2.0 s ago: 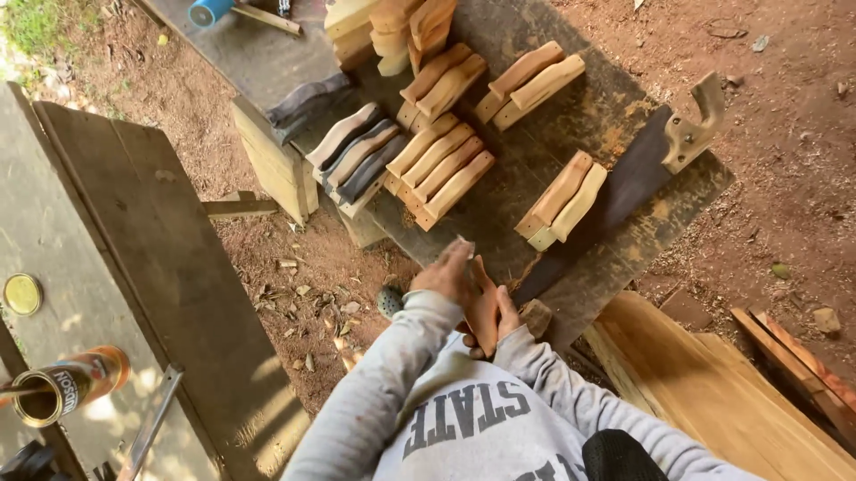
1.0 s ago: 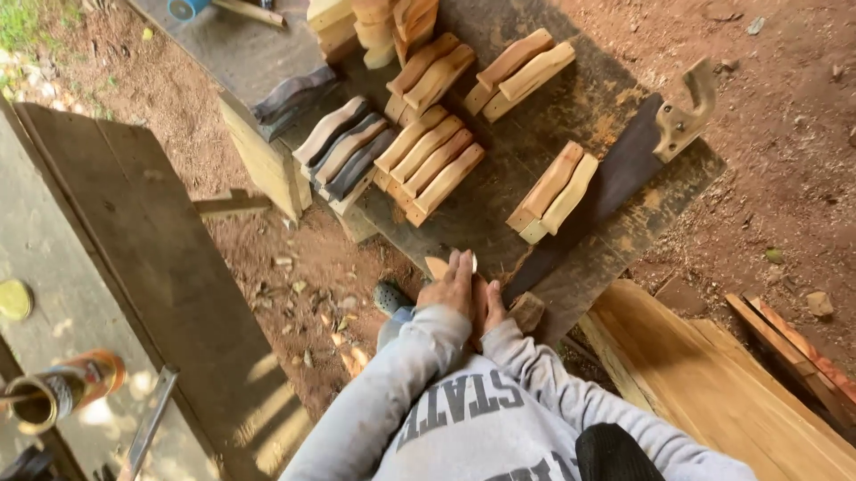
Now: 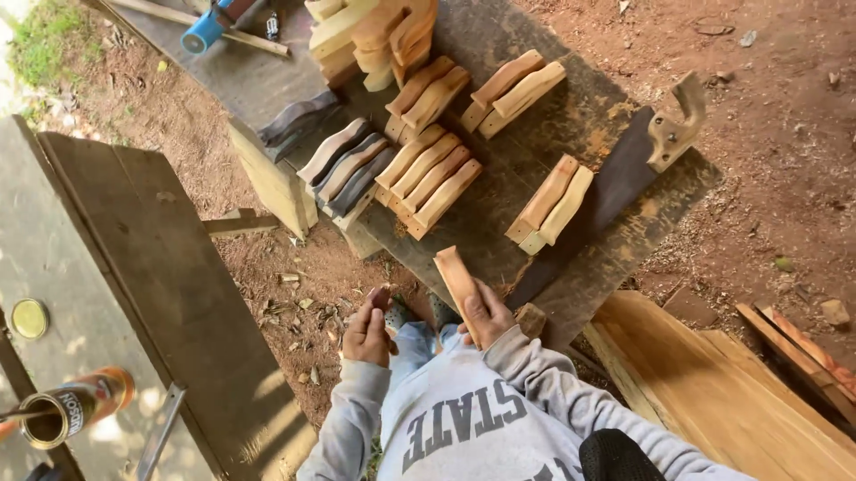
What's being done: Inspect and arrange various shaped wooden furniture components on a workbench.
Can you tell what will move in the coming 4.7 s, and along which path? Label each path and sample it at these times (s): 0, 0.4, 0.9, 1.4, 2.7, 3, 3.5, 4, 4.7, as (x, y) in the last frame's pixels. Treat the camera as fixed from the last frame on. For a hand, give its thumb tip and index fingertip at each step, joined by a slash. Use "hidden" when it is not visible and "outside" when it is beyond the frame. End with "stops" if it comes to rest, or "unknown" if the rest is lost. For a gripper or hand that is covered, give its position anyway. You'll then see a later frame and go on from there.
reddish slotted wooden piece: (463, 290) (459, 299) (443, 304) (439, 314) (445, 306) (447, 305) (440, 291) (441, 280) (443, 271)
small folded sandpaper: (381, 297) (414, 293) hidden hidden (398, 307) (442, 313) (446, 282) (444, 285) (454, 288)
left hand: (381, 315)/(383, 295) (424, 324)/(422, 300) (452, 344)/(440, 292) (436, 318)/(440, 289) (386, 329)/(397, 307) (441, 312)/(441, 323) (446, 271)/(437, 285) (441, 270)/(432, 283) (452, 269)/(432, 277)
right hand: (470, 297)/(474, 275) (467, 304)/(469, 287) (460, 322)/(454, 288) (433, 315)/(428, 282) (459, 317)/(456, 290) (461, 307)/(454, 286) (440, 292)/(435, 268) (443, 293)/(441, 265) (459, 294)/(455, 275)

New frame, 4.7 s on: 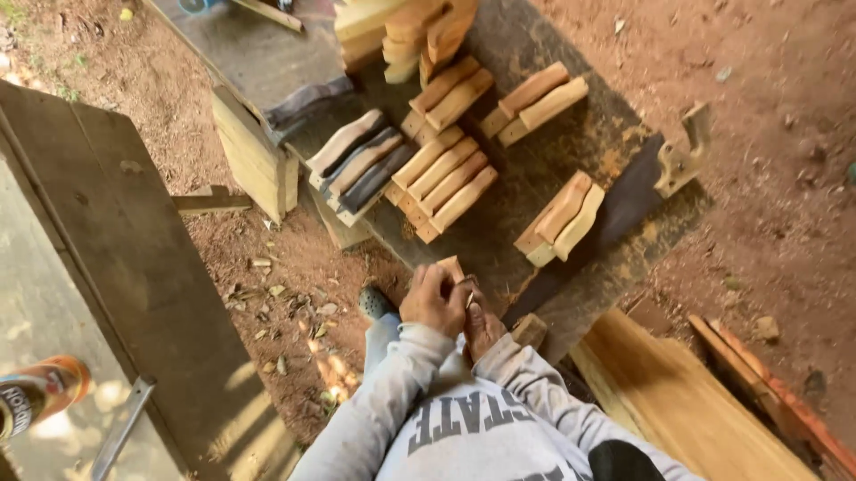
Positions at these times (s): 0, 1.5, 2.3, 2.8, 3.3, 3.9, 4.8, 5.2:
reddish slotted wooden piece: (455, 281) (462, 299) (475, 331) (461, 302) (468, 315) (469, 331) stops
small folded sandpaper: (468, 299) hidden (463, 298) (429, 320) (448, 333) (453, 331) (461, 324) (450, 316)
left hand: (467, 280)/(447, 286) (464, 289)/(448, 302) (465, 293)/(455, 285) (430, 304)/(429, 324) (446, 327)/(438, 330) (455, 316)/(441, 322) (464, 301)/(450, 308) (452, 306)/(438, 314)
right hand: (471, 305)/(464, 285) (467, 306)/(462, 285) (469, 356)/(469, 295) (441, 349)/(456, 324) (467, 339)/(475, 331) (453, 382)/(476, 319) (454, 375)/(472, 328) (457, 382)/(473, 334)

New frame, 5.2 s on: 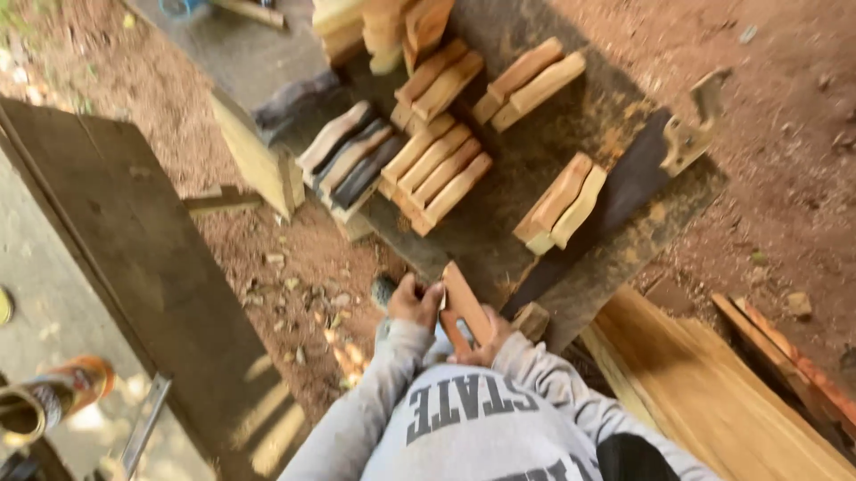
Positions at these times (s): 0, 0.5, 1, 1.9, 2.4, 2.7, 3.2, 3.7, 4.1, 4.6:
small folded sandpaper: (441, 299) (455, 274) (448, 297) (451, 304) (452, 285) (454, 297) (455, 285) (430, 301) (448, 291) (452, 292)
left hand: (443, 289)/(429, 298) (457, 265)/(441, 270) (454, 282)/(439, 292) (455, 280)/(440, 289) (455, 273)/(440, 285) (457, 283)/(439, 293) (460, 276)/(441, 282) (430, 299)/(425, 314) (455, 281)/(440, 290) (453, 275)/(439, 283)
right hand: (452, 365)/(469, 316) (447, 354)/(467, 305) (444, 356)/(462, 312) (449, 359)/(465, 313) (438, 355)/(449, 312) (447, 360)/(459, 313) (450, 358)/(464, 310) (451, 340)/(458, 311) (439, 348)/(463, 312) (441, 346)/(465, 310)

